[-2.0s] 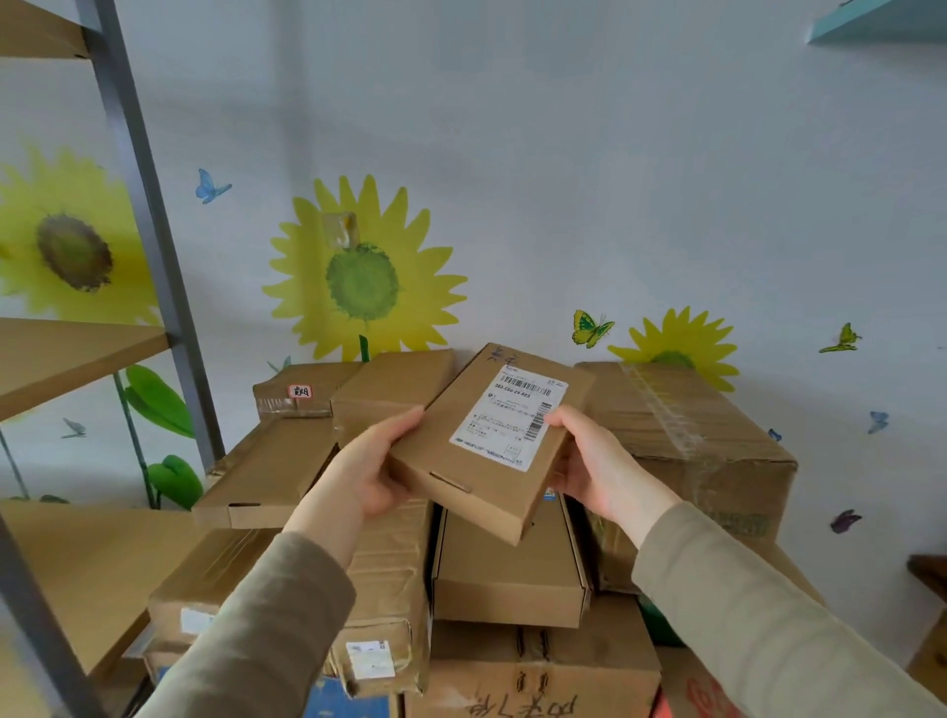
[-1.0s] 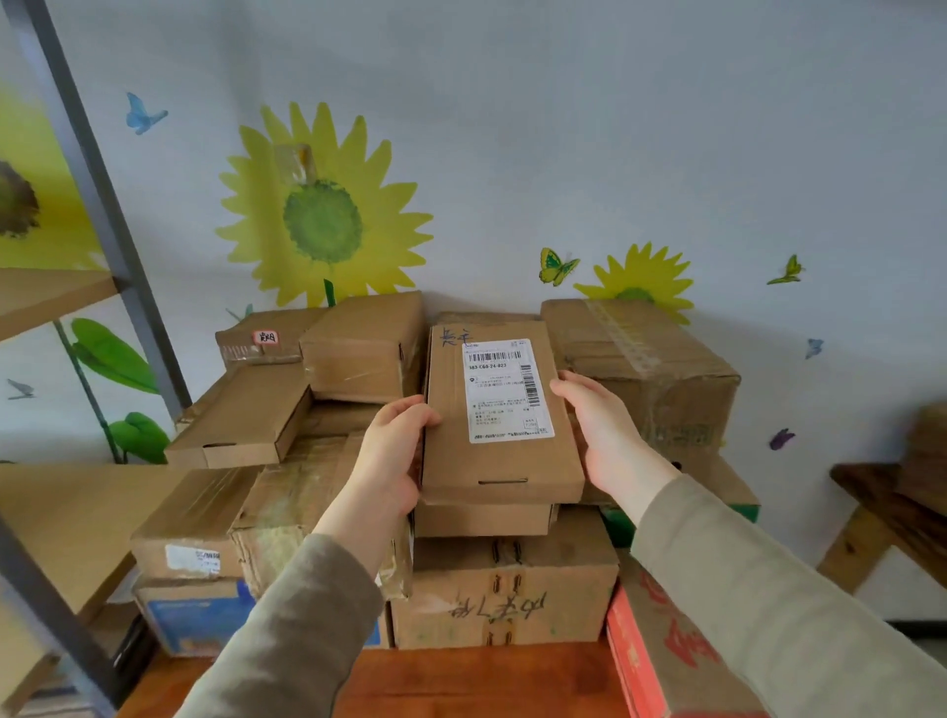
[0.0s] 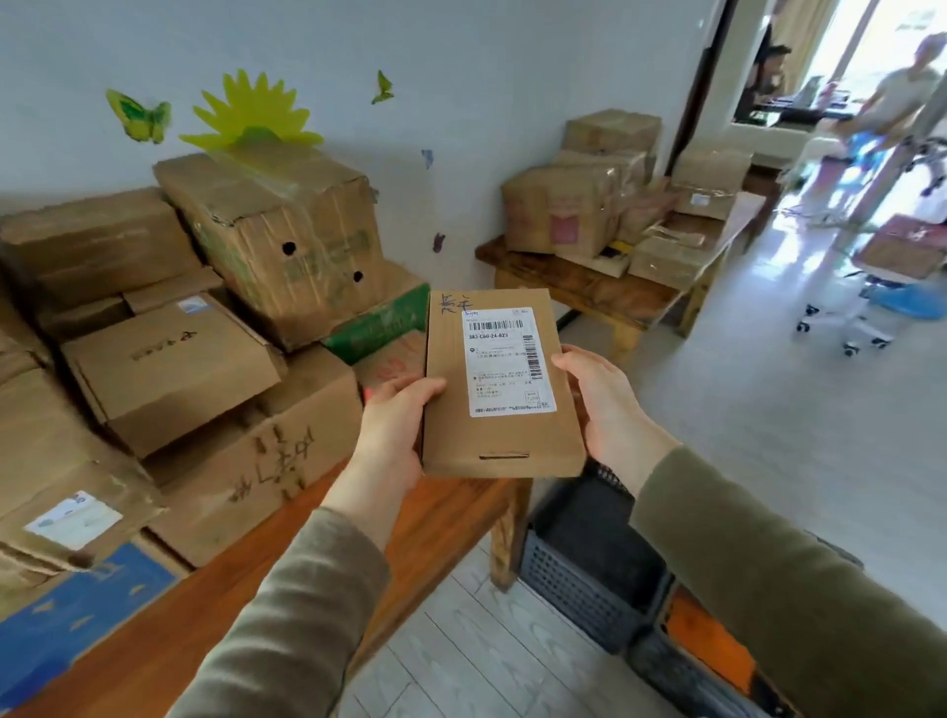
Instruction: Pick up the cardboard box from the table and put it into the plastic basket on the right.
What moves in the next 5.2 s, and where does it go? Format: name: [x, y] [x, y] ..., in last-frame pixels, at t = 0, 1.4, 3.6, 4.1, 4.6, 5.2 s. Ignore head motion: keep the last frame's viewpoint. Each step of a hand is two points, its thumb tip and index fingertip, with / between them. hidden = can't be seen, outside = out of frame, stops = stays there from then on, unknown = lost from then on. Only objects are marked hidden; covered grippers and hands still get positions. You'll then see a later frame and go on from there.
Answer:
flat brown cardboard box with white shipping label: [499, 383] [881, 436] [720, 567] stops
left hand: [445, 381]/[433, 375] [845, 419]/[818, 425] unknown
right hand: [554, 358]/[546, 348] [931, 438]/[917, 438] [736, 597]/[731, 596] [733, 598]/[727, 597] [766, 594]/[760, 594] [793, 532]/[788, 535]

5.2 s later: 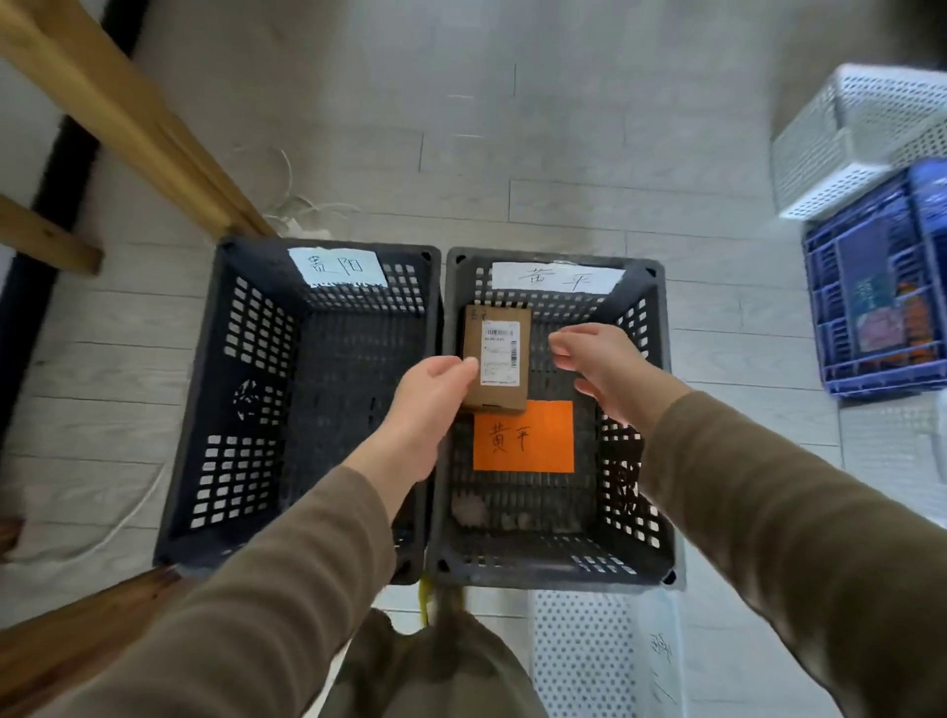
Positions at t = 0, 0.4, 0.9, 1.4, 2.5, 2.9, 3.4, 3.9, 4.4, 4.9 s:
left hand: [474, 363]/[463, 359] [279, 485]/[286, 426] unknown
right hand: [549, 340]/[546, 336] [456, 396]/[478, 361] unknown

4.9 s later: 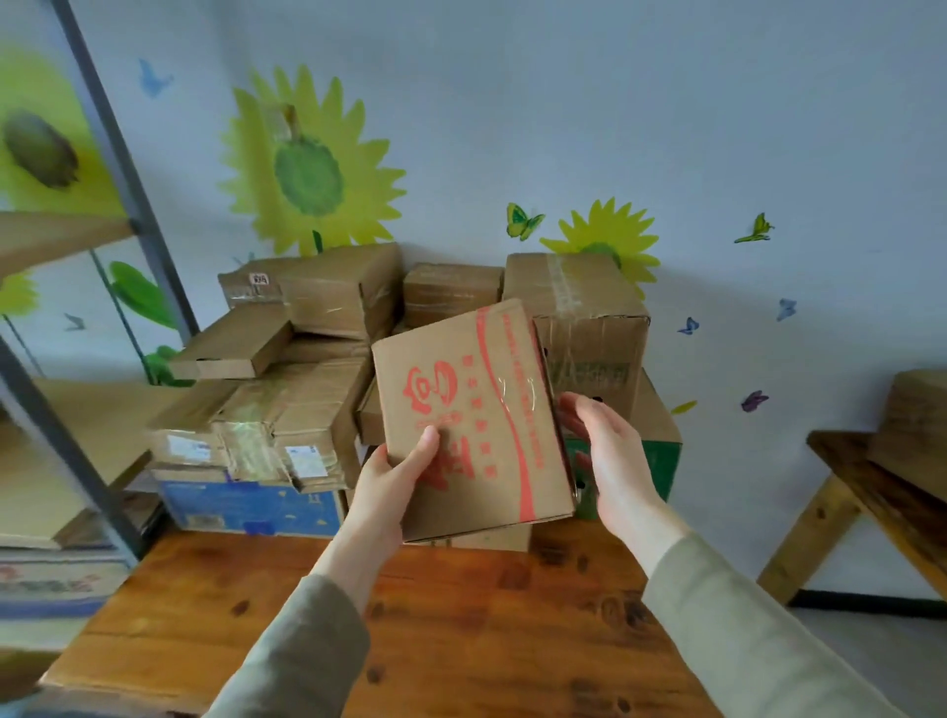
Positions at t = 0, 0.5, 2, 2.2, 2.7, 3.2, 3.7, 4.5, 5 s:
red and brown printed cardboard box: [472, 420] [387, 407] [386, 344] [383, 331] [415, 352] [415, 345] [466, 380] outside outside
left hand: [441, 426]/[428, 438] [330, 423]/[331, 452] [334, 332]/[355, 340] [320, 321]/[344, 329] [314, 344]/[326, 345] [315, 326]/[343, 341] [367, 364]/[391, 358] [795, 603]/[808, 621] outside
right hand: [573, 400]/[551, 404] [446, 400]/[440, 411] [453, 344]/[446, 377] [460, 341]/[456, 371] [495, 359]/[489, 354] [487, 356]/[491, 346] [537, 371]/[536, 362] outside unknown

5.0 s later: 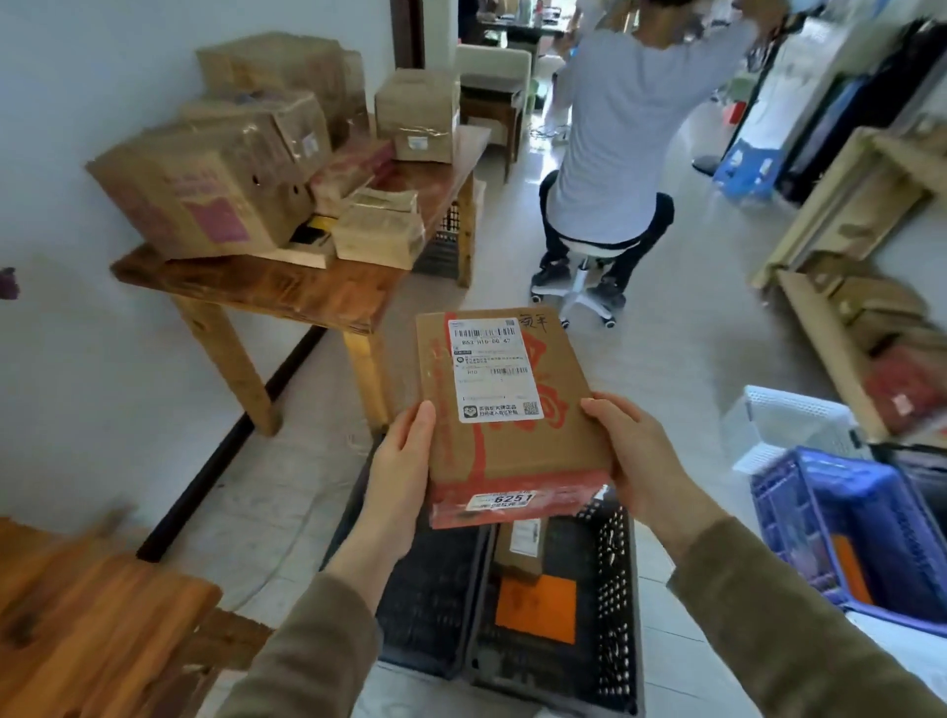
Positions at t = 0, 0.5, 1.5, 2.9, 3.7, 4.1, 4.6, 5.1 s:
red and brown printed cardboard box: [509, 413] [595, 423] [590, 520] [579, 544] [580, 550] stops
left hand: [429, 399]/[434, 400] [570, 412]/[551, 402] [574, 519]/[565, 514] [563, 556]/[557, 562] [561, 562]/[555, 573] [560, 560]/[557, 577] [567, 518]/[565, 529] [526, 463]/[518, 473]
right hand: [581, 402]/[573, 390] [641, 418]/[642, 415] [623, 539]/[618, 545] [606, 565]/[600, 585] [602, 569]/[596, 592] [594, 566]/[587, 586] [596, 531]/[593, 542] [580, 472]/[584, 487]

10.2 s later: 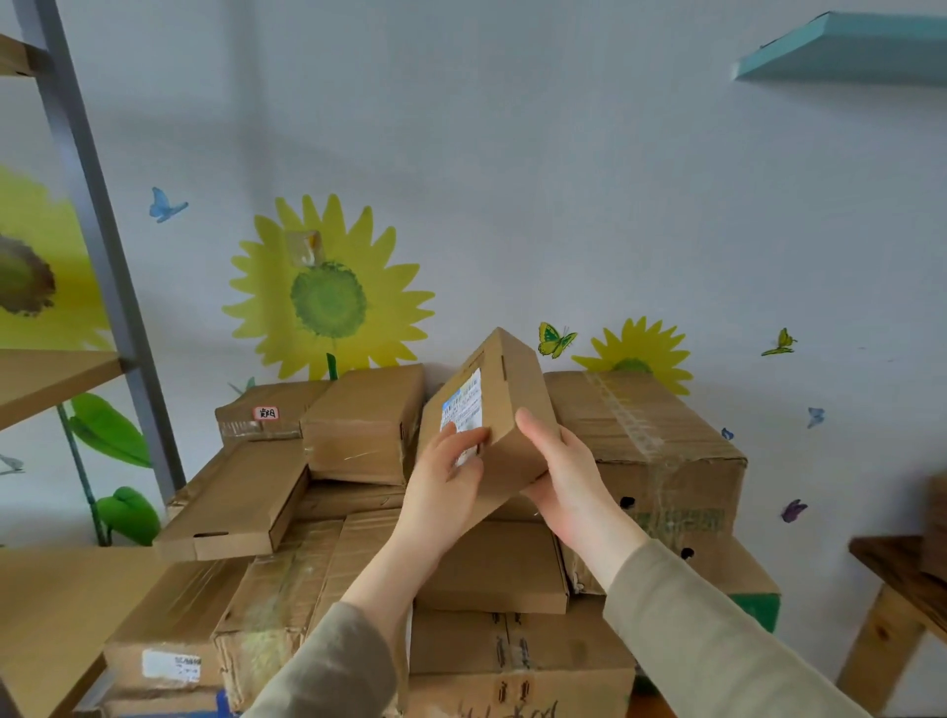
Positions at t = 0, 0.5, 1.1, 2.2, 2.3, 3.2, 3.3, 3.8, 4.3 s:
square brown cardboard box with black logo and blue sticker: [488, 429] [481, 433] [467, 431] [490, 457] [498, 468] outside hidden hidden hidden
left hand: [471, 454]/[487, 422] [458, 452]/[401, 416] [427, 461]/[386, 437] [445, 502]/[410, 466] [451, 515]/[424, 473] outside outside unknown
right hand: [510, 417]/[505, 414] [544, 423]/[517, 419] [521, 441]/[526, 438] [524, 505]/[548, 469] [536, 521]/[562, 483] unknown

